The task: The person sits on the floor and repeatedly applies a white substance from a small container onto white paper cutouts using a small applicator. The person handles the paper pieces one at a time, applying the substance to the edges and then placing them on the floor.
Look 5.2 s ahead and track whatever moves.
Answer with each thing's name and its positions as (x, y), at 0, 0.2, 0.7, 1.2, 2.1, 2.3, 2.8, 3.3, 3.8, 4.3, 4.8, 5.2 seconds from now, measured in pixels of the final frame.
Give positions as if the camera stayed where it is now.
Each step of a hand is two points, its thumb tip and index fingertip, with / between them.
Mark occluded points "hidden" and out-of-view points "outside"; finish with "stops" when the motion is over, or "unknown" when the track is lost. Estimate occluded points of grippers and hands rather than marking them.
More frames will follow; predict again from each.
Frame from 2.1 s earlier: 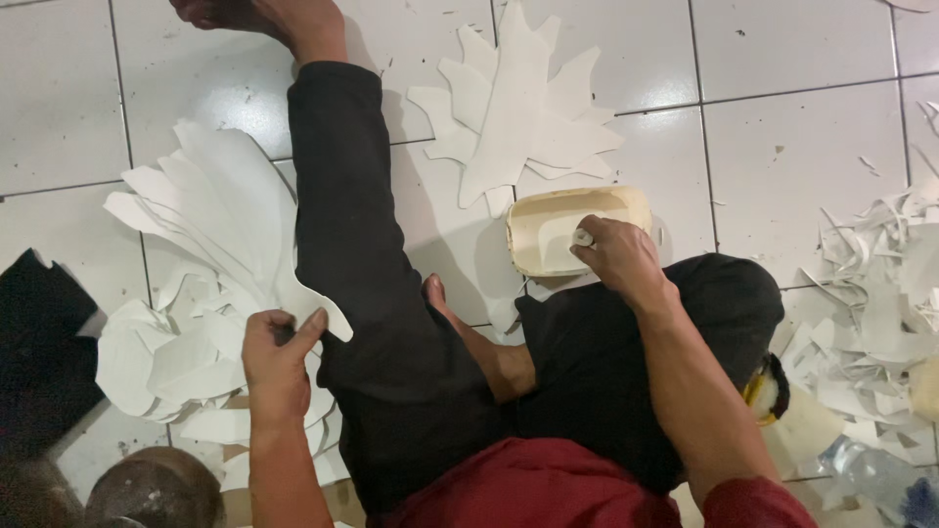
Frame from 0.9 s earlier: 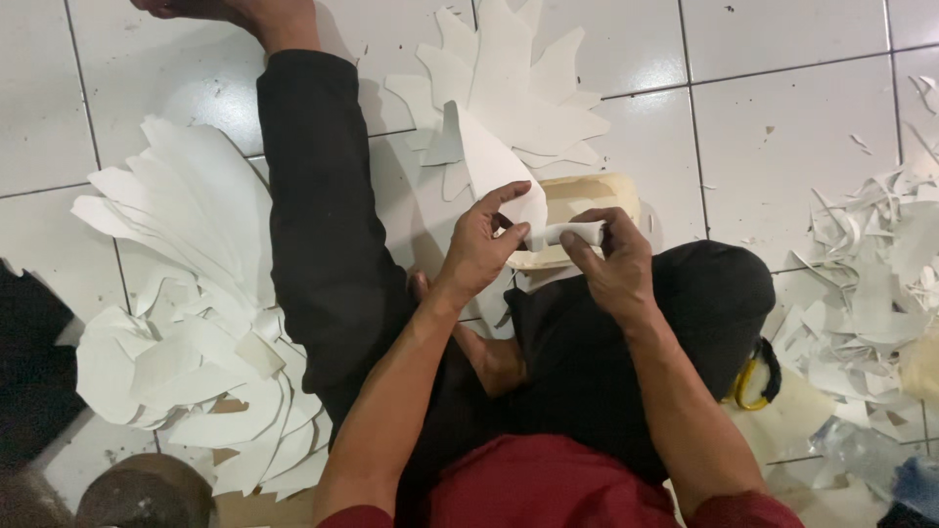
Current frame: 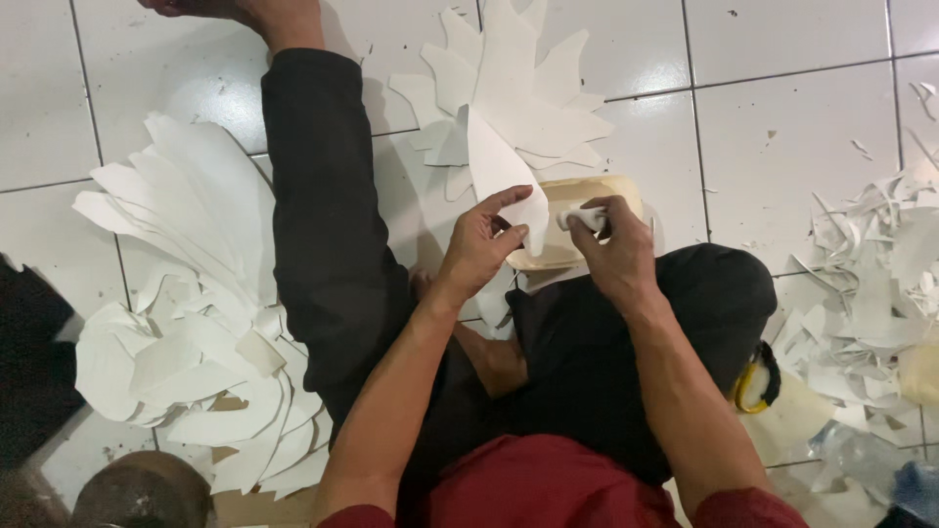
small rolled white applicator: (582, 219) (571, 230) (573, 237) (566, 235) (567, 236) (571, 227) (574, 224) (579, 229) (581, 233) (586, 231) (580, 228) (573, 234)
long white paper cutout: (502, 173) (504, 177) (507, 178) (512, 182) (512, 183) (512, 184) (446, 186) (444, 214) (462, 219) (488, 249) (501, 263) (506, 268)
left hand: (523, 229)/(525, 191) (526, 233)/(526, 196) (529, 235)/(535, 196) (527, 241)/(539, 200) (525, 247)/(535, 204) (524, 249)/(534, 204) (426, 196)/(426, 172) (445, 237)/(429, 167) (456, 234)/(468, 179) (493, 213)/(506, 191) (518, 240)/(528, 198) (523, 243)/(538, 201)
right hand: (569, 222)/(586, 210) (563, 244)/(573, 230) (561, 242)/(575, 222) (552, 241)/(566, 222) (550, 239)/(565, 224) (553, 228)/(570, 216) (563, 238)/(574, 225) (566, 239)/(575, 227) (567, 240)/(576, 224) (571, 232)/(584, 218) (572, 228)/(585, 214) (560, 237)/(574, 223)

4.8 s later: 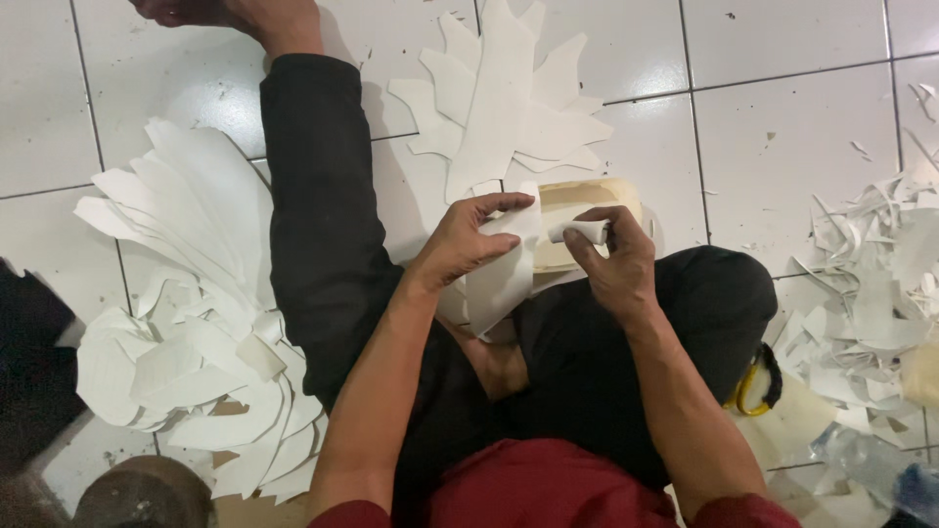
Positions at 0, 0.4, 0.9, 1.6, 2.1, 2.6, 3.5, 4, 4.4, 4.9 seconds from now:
small rolled white applicator: (581, 232) (574, 238) (566, 235) (571, 229) (577, 225) (585, 229) (584, 235) (632, 213) stops
long white paper cutout: (502, 267) (507, 272) (509, 274) (510, 283) (512, 286) (512, 288) (511, 286) (449, 259) (483, 92) (507, 109)
left hand: (519, 244)/(529, 202) (525, 248)/(539, 205) (527, 238)/(520, 212) (532, 245)/(549, 228) (537, 255)/(556, 234) (532, 253)/(547, 228) (538, 250)/(551, 228) (451, 245)/(446, 213) (486, 74)/(483, 55) (442, 107)/(426, 102)
right hand: (573, 232)/(586, 218) (561, 241)/(576, 227) (562, 245)/(569, 232) (559, 233)/(571, 217) (561, 226)/(576, 212) (567, 231)/(585, 215) (570, 237)/(586, 221) (625, 209)/(637, 206) stops

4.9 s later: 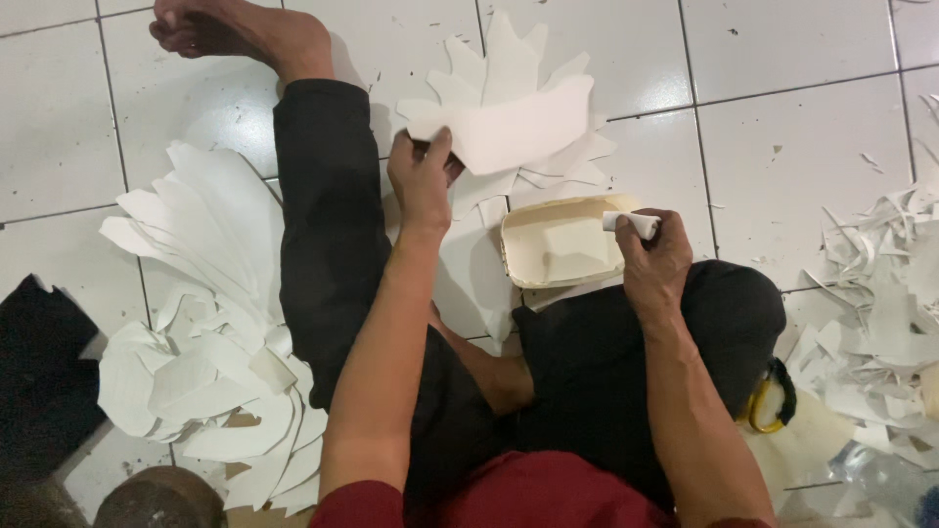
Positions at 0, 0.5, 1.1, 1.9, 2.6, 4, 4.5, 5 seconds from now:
long white paper cutout: (511, 129) (500, 155) (502, 152) (493, 150) (504, 147) (496, 149) (497, 147) (498, 139)
left hand: (447, 129)/(432, 124) (430, 193)/(413, 194) (436, 210)/(399, 203) (464, 229)/(456, 203) (447, 210)/(426, 206) (429, 172)/(388, 154) (438, 174)/(388, 174) (425, 153)/(407, 145)

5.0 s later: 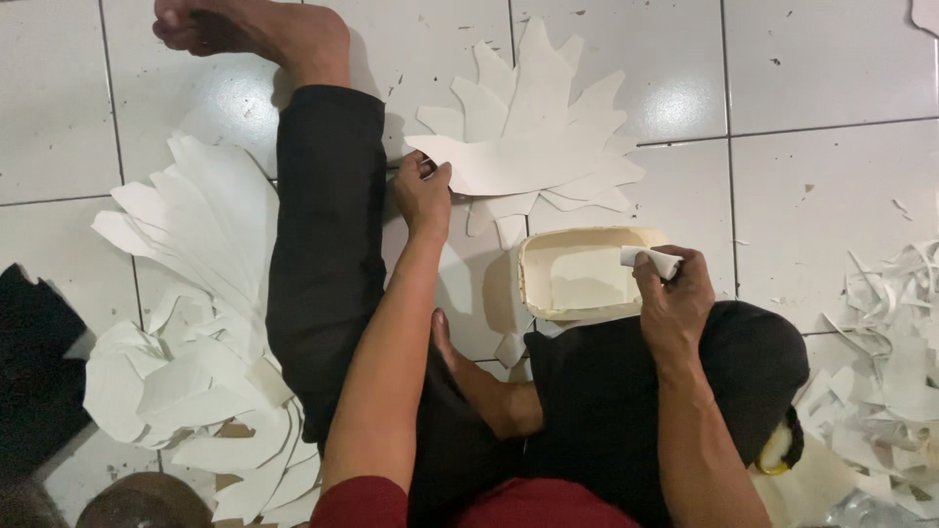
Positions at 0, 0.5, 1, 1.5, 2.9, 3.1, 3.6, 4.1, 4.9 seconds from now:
long white paper cutout: (525, 157) (520, 160) (519, 157) (524, 150) (526, 147) (524, 153) (528, 151) (595, 122) (765, 118)
left hand: (447, 165)/(427, 154) (437, 169)/(416, 150) (440, 169)/(417, 152) (451, 139)/(426, 122) (456, 149)/(440, 113) (460, 158)/(442, 121) (482, 142)/(471, 131) (631, 121)/(620, 101) (832, 322)/(774, 254)

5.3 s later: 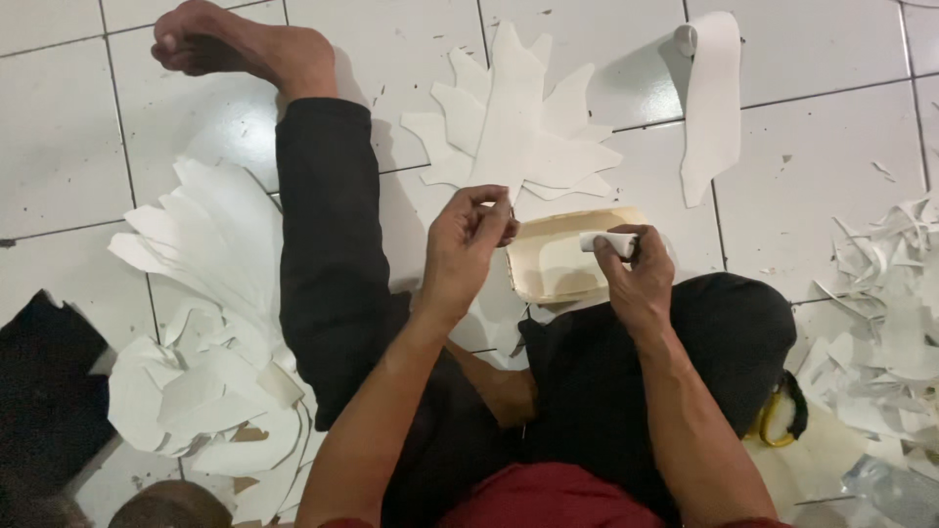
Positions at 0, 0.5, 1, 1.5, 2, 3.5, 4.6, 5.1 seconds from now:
small rolled white applicator: (609, 243) (770, 129) (730, 141) (729, 142) (727, 147) (760, 166) (632, 238) (615, 246)
long white paper cutout: (713, 100) (713, 100) (715, 103) (717, 94) (714, 100) (688, 123) stops
left hand: (504, 206)/(506, 195) (495, 248)/(499, 236) (500, 249)/(499, 235) (497, 252)/(495, 237) (498, 251)/(496, 237) (481, 241)/(484, 231) (294, 305)/(260, 302) (283, 301)/(255, 304)
right hand: (602, 244)/(616, 235) (772, 126)/(766, 131) (711, 138)/(740, 133) (712, 151)/(733, 141) (707, 152)/(732, 142) (742, 157)/(760, 158) (621, 240)/(641, 223) (601, 250)/(619, 237)

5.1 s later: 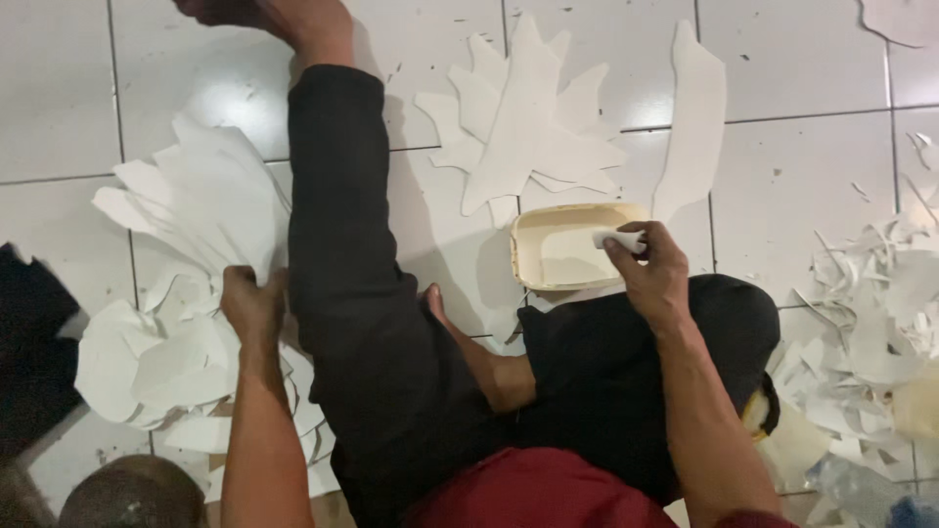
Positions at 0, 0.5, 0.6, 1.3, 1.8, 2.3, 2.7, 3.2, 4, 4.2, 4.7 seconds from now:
small rolled white applicator: (621, 239) (620, 241) (619, 242) (590, 246) (586, 250) (598, 254) (596, 261) (595, 255) (582, 268) (600, 237) (588, 255)
long white paper cutout: (246, 208) (229, 263) (297, 274) (302, 257) (444, 203) (509, 200) (515, 197) (523, 187) (529, 174) (522, 167) (520, 168)
left hand: (281, 271)/(251, 273) (273, 348)/(302, 309) (330, 341)/(346, 312) (314, 319)/(285, 313) (452, 255)/(451, 226) (528, 242)/(525, 203) (546, 255)/(549, 220) (545, 264)/(553, 220) (545, 277)/(555, 235) (534, 272)/(540, 229) (532, 263)/(532, 221)
right hand: (608, 242)/(624, 231) (609, 245)/(621, 239) (608, 245)/(620, 242) (579, 255)/(591, 254) (573, 263)/(579, 250) (585, 258)/(596, 243) (588, 263)/(599, 249) (582, 255)/(592, 242) (566, 271)/(576, 256) (587, 237)/(598, 228) (578, 264)/(582, 252)

